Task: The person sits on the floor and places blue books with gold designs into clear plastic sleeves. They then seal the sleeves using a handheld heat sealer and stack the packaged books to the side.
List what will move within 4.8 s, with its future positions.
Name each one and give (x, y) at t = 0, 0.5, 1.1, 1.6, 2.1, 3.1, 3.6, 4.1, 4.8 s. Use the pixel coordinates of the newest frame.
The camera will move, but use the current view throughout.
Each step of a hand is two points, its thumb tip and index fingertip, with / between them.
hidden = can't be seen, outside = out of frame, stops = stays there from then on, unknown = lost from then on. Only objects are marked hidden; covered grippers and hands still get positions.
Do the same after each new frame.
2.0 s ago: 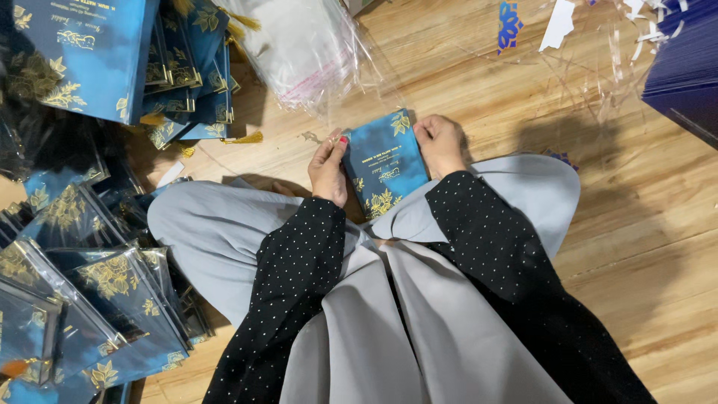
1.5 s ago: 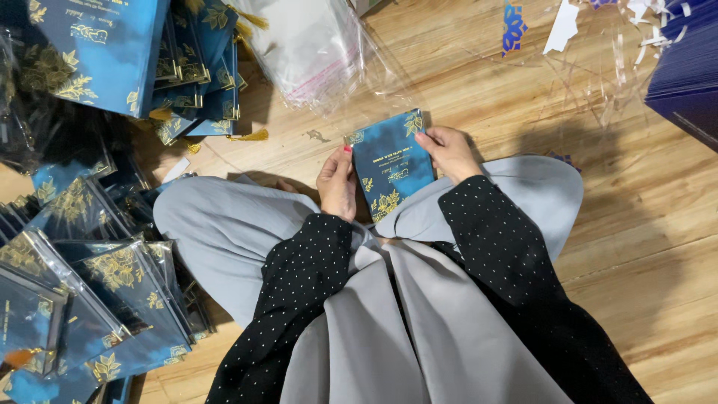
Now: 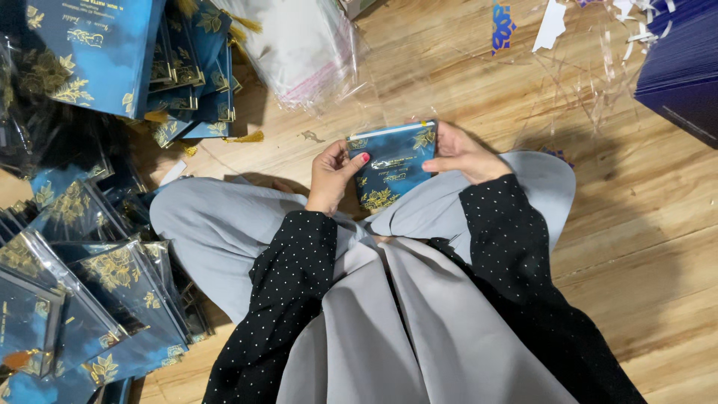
blue book with gold leaf design: (393, 165) (397, 103) (393, 127) (394, 161) (387, 156) (422, 137) (434, 119) (394, 138) (382, 156)
clear plastic sleeve: (388, 114) (392, 83) (390, 89) (392, 114) (382, 119) (396, 134) (422, 131) (393, 155) (381, 168)
left hand: (368, 155)/(355, 157) (368, 117)/(363, 100) (368, 129)/(362, 116) (375, 148)/(367, 147) (374, 152)/(364, 147) (402, 118)/(386, 66) (416, 129)/(416, 104) (344, 108)/(347, 102) (349, 130)/(346, 128)
right hand: (418, 167)/(408, 128) (424, 105)/(430, 82) (418, 119)/(423, 112) (409, 140)/(430, 146) (418, 146)/(428, 144) (466, 115)/(457, 111) (452, 111)/(452, 95) (442, 101)/(462, 61) (406, 134)/(409, 126)

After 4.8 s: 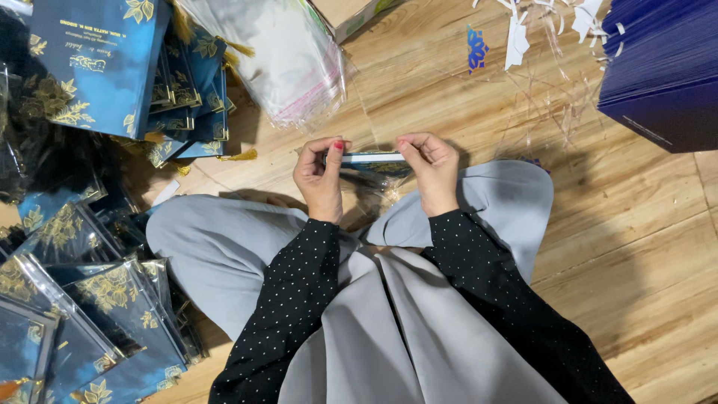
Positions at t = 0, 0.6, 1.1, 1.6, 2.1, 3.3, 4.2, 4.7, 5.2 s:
blue book with gold leaf design: (374, 165) (372, 180) (362, 186) (377, 202) (388, 199) (375, 175) (365, 174) (366, 156) (356, 115)
clear plastic sleeve: (374, 176) (372, 190) (362, 193) (376, 199) (387, 196) (375, 181) (364, 180) (364, 156) (354, 109)
left hand: (342, 141)/(339, 139) (340, 166)/(348, 170) (341, 170)/(344, 175) (358, 186)/(365, 188) (350, 183)/(358, 183) (340, 163)/(343, 164) (333, 162)/(337, 162) (340, 146)/(309, 104) (338, 140)/(329, 130)
right hand: (395, 144)/(397, 137) (384, 169)/(388, 158) (376, 167)/(376, 166) (393, 189)/(394, 190) (409, 195)/(412, 181) (477, 95)/(473, 68) (383, 164)/(387, 162) (408, 158)/(406, 152) (401, 151)/(405, 151)

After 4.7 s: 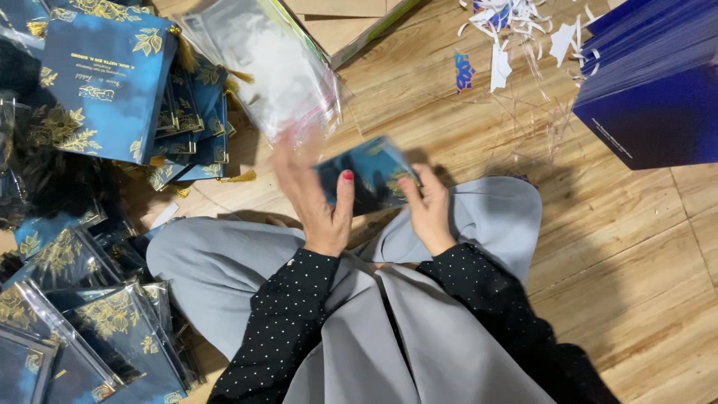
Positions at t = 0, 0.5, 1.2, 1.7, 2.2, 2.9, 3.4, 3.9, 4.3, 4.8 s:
blue book with gold leaf design: (366, 177) (353, 137) (372, 123) (379, 143) (373, 122) (389, 164) (388, 170) (406, 191) (385, 187) (377, 188)
clear plastic sleeve: (363, 177) (350, 132) (370, 112) (378, 143) (371, 109) (387, 171) (386, 177) (403, 196) (386, 175) (376, 174)
left hand: (342, 169)/(312, 130) (335, 161)/(326, 152) (355, 149)/(345, 130) (352, 163)/(349, 152) (353, 145)/(325, 123) (353, 169)/(351, 153) (351, 177)/(349, 173) (360, 193)/(356, 188) (371, 195)/(334, 124) (340, 158)/(340, 155)
right hand: (404, 177)/(403, 172) (397, 170)/(400, 170) (436, 109)/(430, 93) (403, 147)/(415, 159) (399, 146)/(405, 122) (415, 168)/(415, 154) (416, 170)/(422, 170) (443, 191)/(450, 190) (436, 165)/(443, 162) (412, 149)/(411, 143)

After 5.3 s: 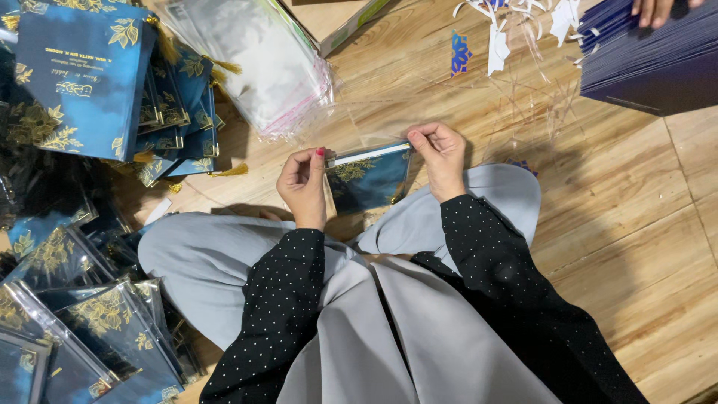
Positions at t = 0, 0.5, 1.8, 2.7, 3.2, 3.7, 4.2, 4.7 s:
blue book with gold leaf design: (368, 177) (368, 143) (357, 104) stops
clear plastic sleeve: (368, 164) (368, 134) (360, 120) stops
left hand: (320, 150)/(321, 150) (318, 111)/(316, 114) (339, 172)/(330, 171) (345, 193)/(342, 190) (340, 193)/(339, 185) (340, 189)/(336, 181) (343, 189)/(339, 177) (334, 178)/(322, 162)
right hand: (409, 130)/(409, 130) (418, 98)/(419, 98) (397, 154)/(406, 140) (342, 197)/(341, 195) (343, 197)/(345, 193) (349, 187)/(352, 183) (347, 196)/(352, 193) (566, 111)/(558, 114)

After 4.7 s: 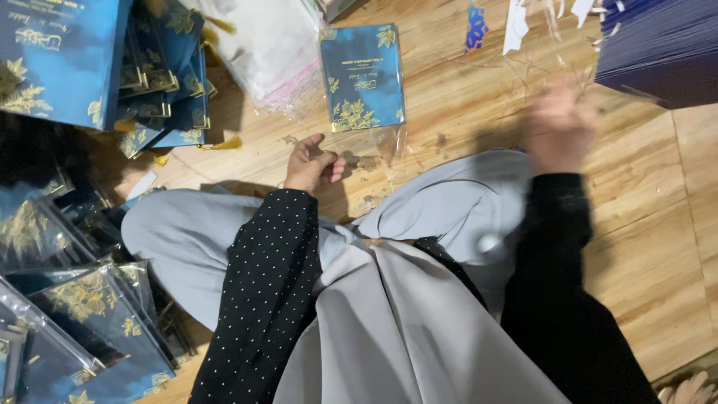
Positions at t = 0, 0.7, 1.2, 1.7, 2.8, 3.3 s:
blue book with gold leaf design: (362, 77) (362, 77) (364, 79) (377, 160) (374, 180) (374, 180)
clear plastic sleeve: (365, 94) (366, 94) (369, 93) (382, 143) (379, 152) (381, 156)
left hand: (335, 157)/(321, 139) (341, 152)/(338, 141) (350, 139)/(346, 140) (343, 110)/(340, 107) (399, 101)/(389, 100) (384, 110)/(380, 112)
right hand: (585, 97)/(576, 100) (404, 161)/(403, 148) (385, 139)/(390, 119) (429, 106)/(427, 101) (420, 119)/(419, 119) (424, 123)/(425, 125)

